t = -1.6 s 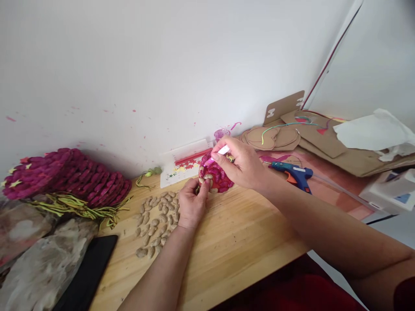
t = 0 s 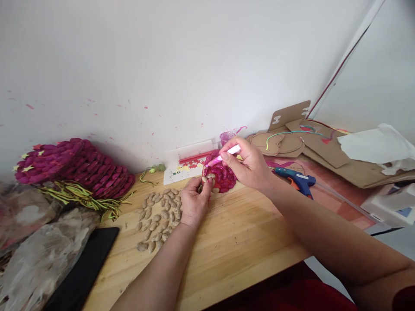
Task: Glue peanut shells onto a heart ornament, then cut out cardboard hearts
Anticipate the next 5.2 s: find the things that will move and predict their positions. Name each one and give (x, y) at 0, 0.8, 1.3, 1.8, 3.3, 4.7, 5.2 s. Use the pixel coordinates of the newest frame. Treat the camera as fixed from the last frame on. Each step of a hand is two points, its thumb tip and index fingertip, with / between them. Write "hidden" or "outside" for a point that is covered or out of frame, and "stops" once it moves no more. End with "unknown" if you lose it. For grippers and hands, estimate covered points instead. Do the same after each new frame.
pink and white brush pen: (224, 155) (224, 155) (222, 155) (222, 157) (222, 154) (221, 158) (214, 167)
right hand: (221, 153)/(223, 155) (221, 151)/(223, 152) (221, 152)/(223, 153) (220, 153)/(222, 155) (221, 152)/(223, 153) (219, 154)/(221, 156) (212, 170)/(211, 172)

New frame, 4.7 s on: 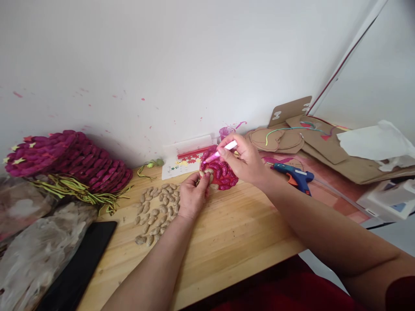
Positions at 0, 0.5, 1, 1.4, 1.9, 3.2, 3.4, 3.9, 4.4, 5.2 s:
magenta peanut-shell heart ornament: (220, 169) (212, 166) (211, 166) (210, 160) (211, 159) (210, 162) (212, 162) (212, 162) (213, 167) (211, 166)
pink and white brush pen: (220, 152) (213, 162) (212, 164) (209, 170) (211, 167) (228, 126) (229, 126) (238, 114) (217, 159) (218, 166)
left hand: (211, 172)/(208, 183) (206, 173)/(206, 180) stops
right hand: (219, 148)/(221, 150) (212, 164)/(211, 167) (211, 164)/(211, 166) (207, 173)/(207, 174) (210, 170)/(207, 171) (224, 131)/(229, 130) (224, 131)/(230, 131) (238, 106)/(237, 110) (213, 160)/(216, 157) (213, 167)/(213, 166)

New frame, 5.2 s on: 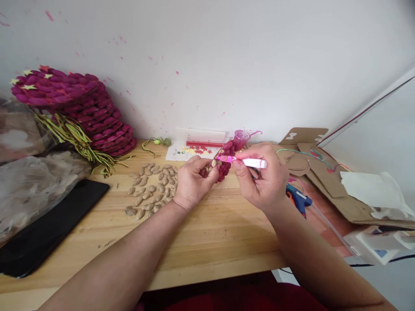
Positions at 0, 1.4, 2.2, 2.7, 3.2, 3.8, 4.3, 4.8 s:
pink and white brush pen: (243, 162) (247, 159) (251, 159) (260, 149) (261, 146) (258, 149) (257, 146) (256, 150)
right hand: (236, 162)/(239, 160) (241, 160)/(245, 157) (244, 159)/(246, 159) (253, 150)/(257, 148) (257, 148)/(260, 146) (252, 150)/(255, 148) (255, 147)/(251, 145) (254, 149)/(250, 148)

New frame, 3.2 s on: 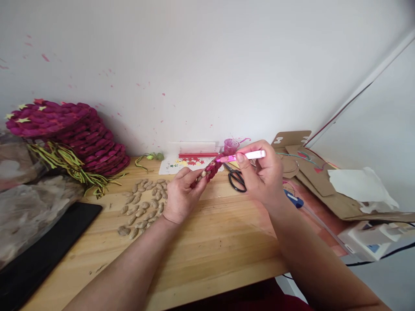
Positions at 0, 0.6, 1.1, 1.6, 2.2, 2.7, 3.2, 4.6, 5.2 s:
left hand: (204, 175)/(206, 174) (204, 176)/(206, 176) (204, 176)/(205, 183) (204, 176)/(205, 180) (204, 176)/(205, 182) (204, 176)/(206, 181) (204, 176)/(205, 184) (205, 177)/(207, 176) (205, 176)/(205, 183)
right hand: (237, 158)/(240, 156) (234, 161)/(236, 158) (236, 157)/(232, 156) stops

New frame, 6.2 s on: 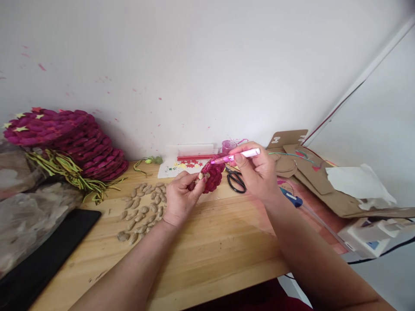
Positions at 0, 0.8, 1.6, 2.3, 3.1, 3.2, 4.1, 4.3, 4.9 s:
pink and white brush pen: (236, 156) (232, 158) (228, 160) (224, 165) (232, 140) (233, 139) (224, 161) (221, 166) (218, 171)
left hand: (202, 178)/(200, 190) (203, 179)/(199, 192) (207, 176)/(202, 188) (207, 177)/(202, 184) (208, 179)/(204, 189) (208, 178)/(205, 189) (211, 182)/(210, 188) stops
right hand: (235, 155)/(231, 155) (232, 158)/(229, 156) (226, 159)/(224, 158) (220, 163)/(221, 164) (228, 142)/(230, 142) (228, 142)/(230, 142) (218, 161)/(224, 159) (216, 164)/(219, 165) (214, 168)/(215, 170)

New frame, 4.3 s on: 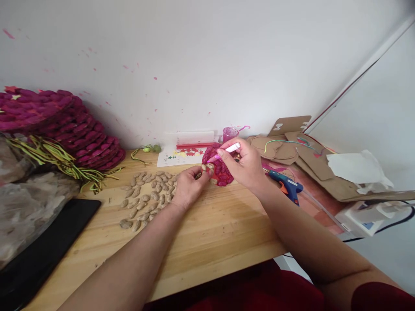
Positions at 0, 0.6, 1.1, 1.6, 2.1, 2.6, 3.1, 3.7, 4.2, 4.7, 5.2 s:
left hand: (215, 171)/(213, 175) (215, 173)/(213, 174) (215, 172)/(211, 178) (217, 174)/(212, 176) (217, 172)/(213, 173) (217, 173)/(214, 174) (219, 178)/(213, 180) (220, 177)/(216, 176) (217, 173)/(209, 180) stops
right hand: (219, 150)/(222, 151) (217, 155)/(218, 157) (218, 155)/(220, 158) (216, 157)/(218, 160) (217, 158)/(218, 160) (218, 158)/(220, 160) (218, 160)/(221, 161) (217, 160)/(219, 161) (216, 160)/(218, 161) (217, 159)/(219, 161) (217, 157)/(220, 158)

